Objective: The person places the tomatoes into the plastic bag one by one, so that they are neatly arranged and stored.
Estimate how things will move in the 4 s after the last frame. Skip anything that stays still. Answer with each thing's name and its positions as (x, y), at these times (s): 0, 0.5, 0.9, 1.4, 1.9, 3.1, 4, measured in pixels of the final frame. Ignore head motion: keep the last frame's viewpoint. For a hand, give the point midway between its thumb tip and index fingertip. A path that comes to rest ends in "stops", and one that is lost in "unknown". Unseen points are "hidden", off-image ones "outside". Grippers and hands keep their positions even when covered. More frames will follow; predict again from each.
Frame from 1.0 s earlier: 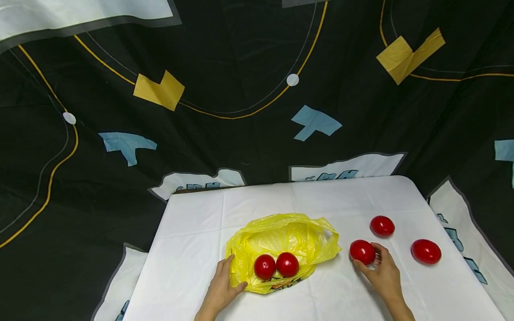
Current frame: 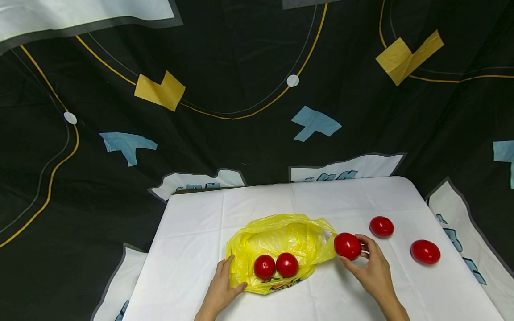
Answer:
red tomato: (348, 246) (329, 246) (320, 246) (313, 246) (308, 245) (305, 251) (305, 252)
right hand: (342, 245) (324, 245) (313, 246) (306, 246) (302, 244) (299, 249) (299, 250)

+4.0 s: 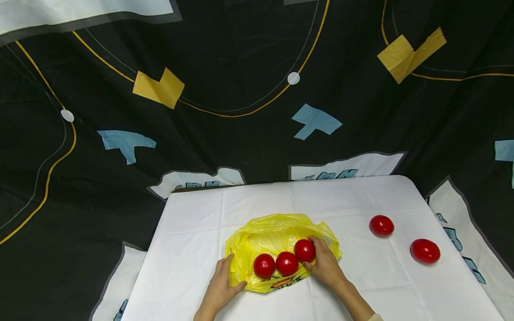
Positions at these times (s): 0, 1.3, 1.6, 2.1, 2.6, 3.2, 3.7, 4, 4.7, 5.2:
right hand: (299, 249) (301, 249) (304, 249) (322, 250) (372, 245) (424, 249) (425, 253) stops

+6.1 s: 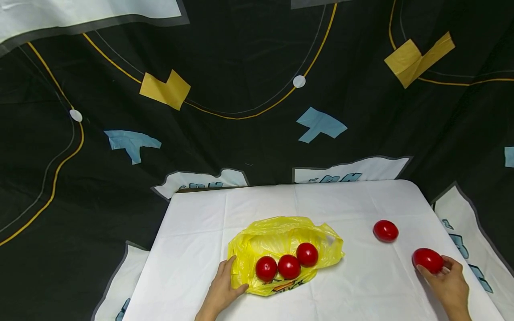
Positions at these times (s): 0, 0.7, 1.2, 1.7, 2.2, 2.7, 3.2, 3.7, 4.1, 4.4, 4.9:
red tomato: (427, 260) (421, 260) (413, 258) (395, 259) (381, 262) (361, 257) (346, 254) (325, 253) (318, 252) (307, 251) (299, 252)
right hand: (425, 263) (418, 260) (409, 258) (391, 260) (375, 261) (355, 255) (340, 253) (318, 251) (311, 250) (301, 250) (292, 251)

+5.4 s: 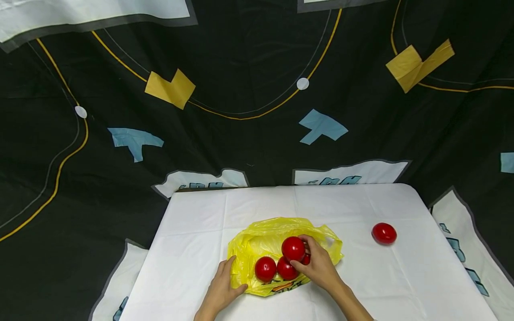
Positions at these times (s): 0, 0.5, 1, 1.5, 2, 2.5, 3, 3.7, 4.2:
red tomato: (293, 250) (287, 249) (281, 249) (278, 249) (274, 248) stops
right hand: (288, 248) (281, 247) (274, 247) (273, 247) (269, 246) stops

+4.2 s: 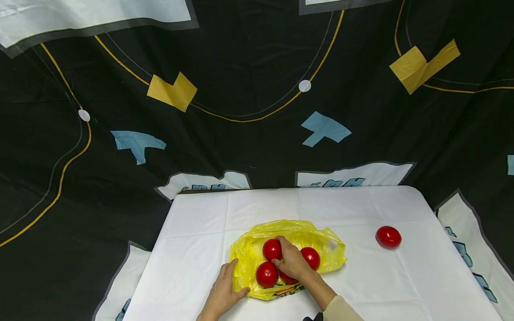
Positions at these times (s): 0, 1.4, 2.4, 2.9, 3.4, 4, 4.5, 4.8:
right hand: (267, 247) (276, 248) (287, 246) (302, 244) (328, 237) (367, 230) (386, 235) (387, 234)

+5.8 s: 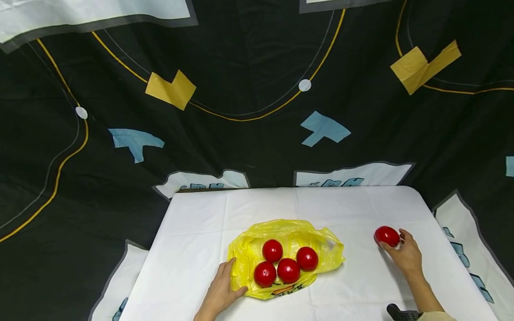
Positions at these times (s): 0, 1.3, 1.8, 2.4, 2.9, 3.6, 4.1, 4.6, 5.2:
red tomato: (387, 236) (386, 240) (384, 242) (380, 243) (378, 245) (358, 241) (336, 242) (317, 243) (298, 245)
right hand: (384, 237) (382, 239) (379, 242) (375, 243) (372, 244) (353, 239) (331, 241) (311, 242) (293, 244)

